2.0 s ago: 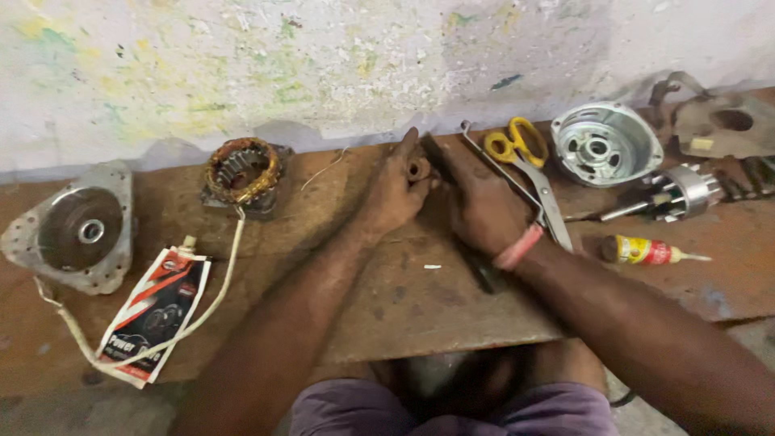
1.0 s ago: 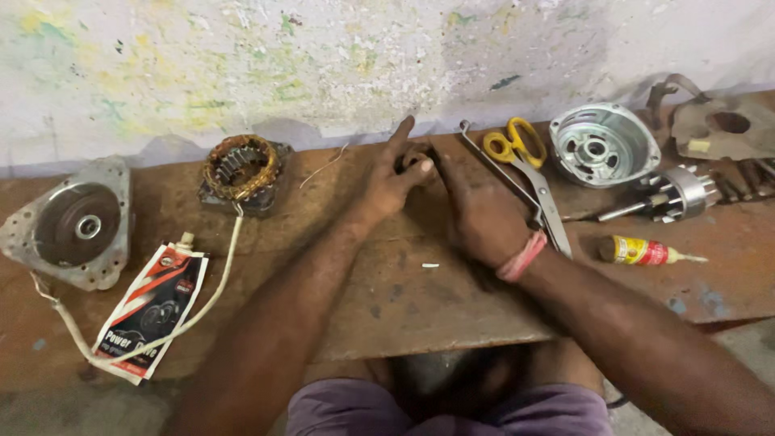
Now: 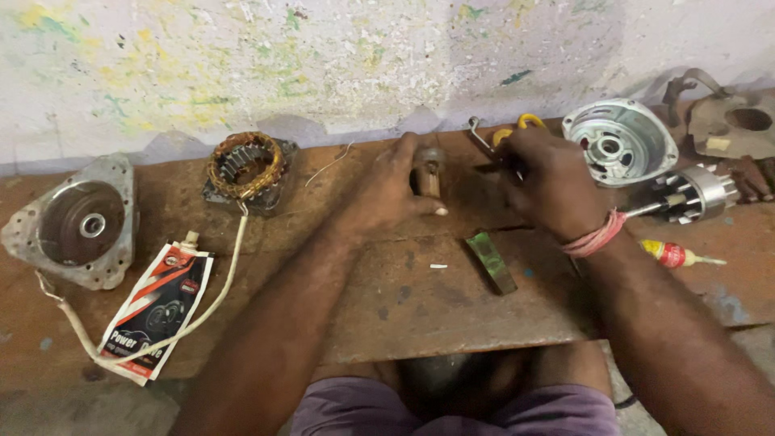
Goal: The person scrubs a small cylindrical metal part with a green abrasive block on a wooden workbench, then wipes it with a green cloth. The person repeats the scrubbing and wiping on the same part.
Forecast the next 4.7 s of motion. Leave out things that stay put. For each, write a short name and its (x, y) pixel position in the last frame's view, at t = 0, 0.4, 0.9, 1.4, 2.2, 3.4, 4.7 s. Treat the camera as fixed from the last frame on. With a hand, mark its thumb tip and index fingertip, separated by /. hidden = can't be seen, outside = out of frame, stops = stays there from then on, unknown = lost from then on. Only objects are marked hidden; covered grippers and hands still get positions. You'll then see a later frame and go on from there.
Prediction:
flat black scraper blade: (499, 167) (488, 177) (462, 224) (460, 212) (463, 216) (463, 224) (500, 160)
left hand: (451, 207)/(431, 138) (446, 209)/(436, 135) (442, 205)/(440, 135) (441, 200)/(442, 138) (436, 203)/(434, 149) (438, 210)/(431, 148) (444, 201)/(443, 162)
right hand: (506, 168)/(502, 155) (475, 184)/(477, 173) (455, 220)/(438, 193) (453, 211)/(439, 178) (452, 227)/(431, 178) (455, 222)/(438, 183) (478, 160)/(475, 156)

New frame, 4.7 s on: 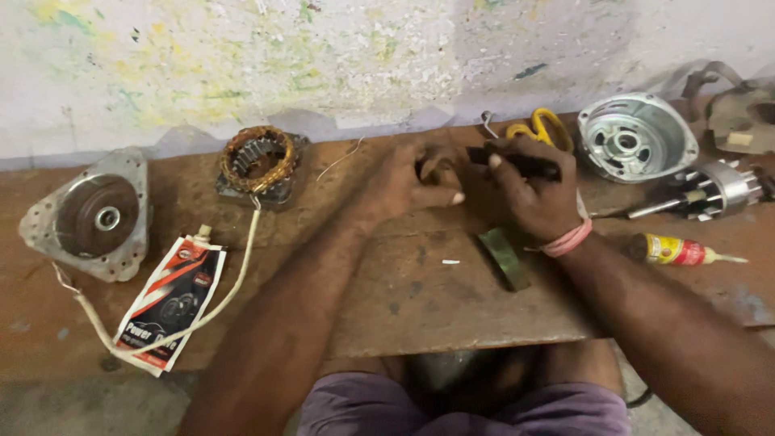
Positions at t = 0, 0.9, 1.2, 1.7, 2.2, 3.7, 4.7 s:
flat black scraper blade: (509, 160) (473, 170) (492, 167) (489, 159) (485, 158) (500, 150) (508, 143)
left hand: (452, 201)/(451, 162) (459, 198)/(461, 155) (462, 194)/(460, 151) (464, 192)/(457, 146) (458, 195)/(458, 152) (461, 191)/(457, 142) (466, 200)/(465, 146)
right hand: (487, 160)/(483, 156) (466, 170)/(461, 161) (478, 168)/(475, 157) (473, 161)/(475, 155) (470, 159)/(471, 153) (478, 156)/(475, 157) (482, 156)/(477, 156)

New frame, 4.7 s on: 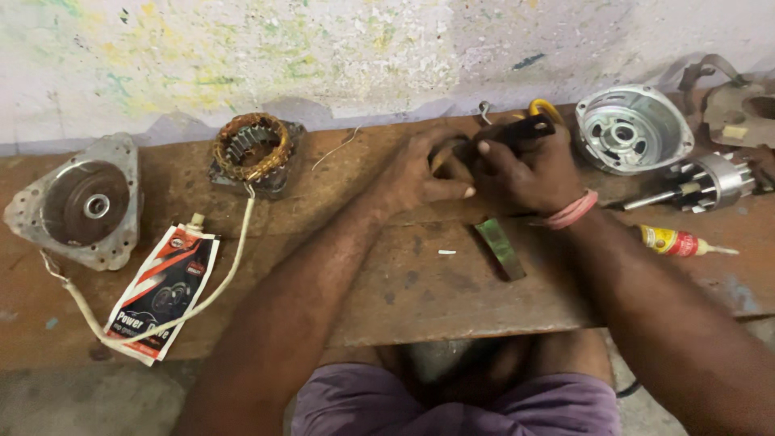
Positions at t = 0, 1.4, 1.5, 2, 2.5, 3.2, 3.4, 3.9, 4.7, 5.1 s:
flat black scraper blade: (511, 134) (500, 145) (491, 137) (498, 140) (544, 121) (542, 124) (527, 133) (481, 154) (483, 214) (490, 207)
left hand: (468, 191)/(467, 136) (464, 176)/(459, 127) (462, 184)/(460, 146) (463, 185)/(461, 141) (458, 191)/(455, 129) (456, 191)/(447, 136) (458, 185)/(445, 140) (458, 184)/(456, 139) (450, 188)/(450, 129) (447, 189)/(448, 128)
right hand: (485, 147)/(480, 147) (475, 152)/(493, 169) (476, 149)/(495, 166) (477, 151)/(480, 158) (523, 129)/(517, 133) (514, 136)/(505, 138) (497, 149)/(497, 142) (463, 155)/(463, 145) (476, 195)/(455, 172) (474, 194)/(458, 168)

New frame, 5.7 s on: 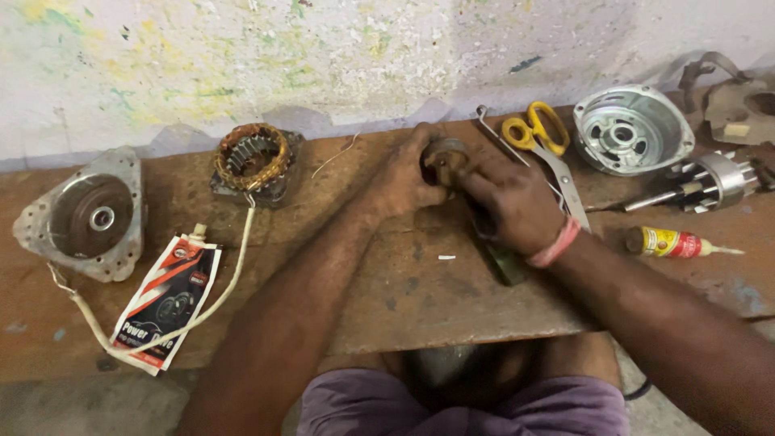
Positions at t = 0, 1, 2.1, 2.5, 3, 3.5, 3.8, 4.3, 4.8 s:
small flanged cylindrical metal part: (444, 162) (444, 164) (443, 163) (442, 163) (436, 181) (434, 167) (438, 170) (438, 175) (445, 176)
flat black scraper blade: (480, 213) (477, 205) (477, 214) (478, 224) (516, 161) (473, 220) (480, 229) (518, 153) (497, 131)
left hand: (445, 194)/(442, 137) (447, 197)/(445, 139) (446, 197)/(444, 139) (446, 196)/(441, 138) (442, 213)/(446, 142) (441, 199)/(440, 141) (444, 202)/(444, 128) (455, 201)/(452, 125) (453, 206)/(434, 141)
right hand: (467, 195)/(451, 172) (471, 200)/(456, 172) (473, 214)/(452, 181) (469, 201)/(444, 176) (491, 160)/(490, 142) (465, 214)/(453, 195) (472, 213)/(458, 193) (490, 161)/(491, 161) (503, 157)/(502, 117)

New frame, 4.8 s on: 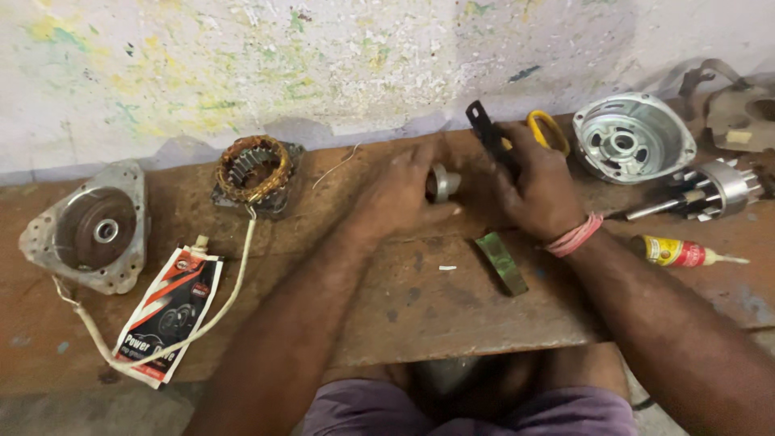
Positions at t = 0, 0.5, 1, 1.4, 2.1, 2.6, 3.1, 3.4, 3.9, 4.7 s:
small flanged cylindrical metal part: (442, 183) (429, 176) (432, 178) (431, 175) (424, 168) (431, 175) (426, 170) (425, 170) (425, 172) (434, 182)
flat black scraper blade: (492, 139) (460, 157) (456, 154) (454, 152) (454, 161) (453, 164) (453, 165) (453, 169) (453, 158) (457, 167)
left hand: (450, 213)/(430, 149) (444, 200)/(426, 152) (439, 207)/(423, 155) (439, 202)/(418, 159) (438, 192)/(415, 166) (441, 198)/(425, 147) (440, 194)/(416, 163) (439, 191)/(416, 157) (442, 191)/(425, 153) (441, 204)/(424, 145)
right hand: (499, 165)/(497, 125) (471, 178)/(461, 130) (455, 177)/(455, 143) (467, 187)/(460, 153) (465, 189)/(462, 157) (465, 188)/(459, 155) (458, 183)/(454, 148) (462, 189)/(454, 155) (460, 193)/(456, 161) (459, 182)/(461, 158)

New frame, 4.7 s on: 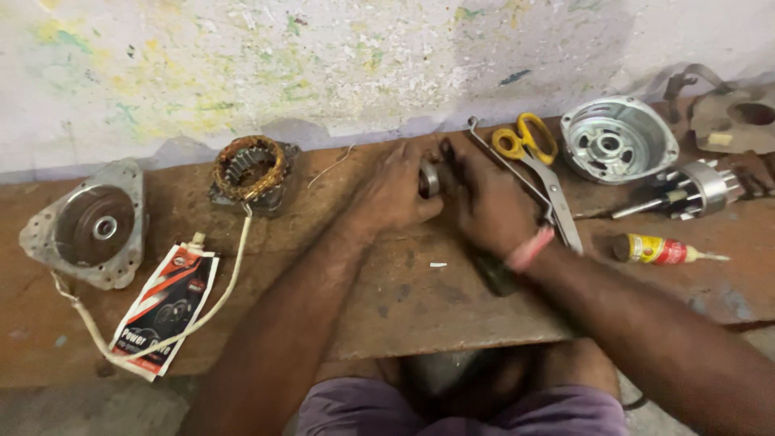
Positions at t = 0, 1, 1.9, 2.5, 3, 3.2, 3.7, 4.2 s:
small flanged cylindrical metal part: (430, 179) (426, 184) (429, 179) (441, 193) stops
flat black scraper blade: (452, 163) (453, 169) (481, 191) (475, 202) (478, 203) stops
left hand: (437, 201)/(420, 143) (430, 207)/(420, 137) (428, 205)/(441, 150) (439, 224)/(450, 169) (434, 221)/(452, 169) stops
right hand: (454, 178)/(456, 155) (462, 188)/(458, 164) (494, 145)/(506, 150) (469, 186)/(460, 173) (468, 189)/(465, 176) (466, 177)/(472, 172) stops

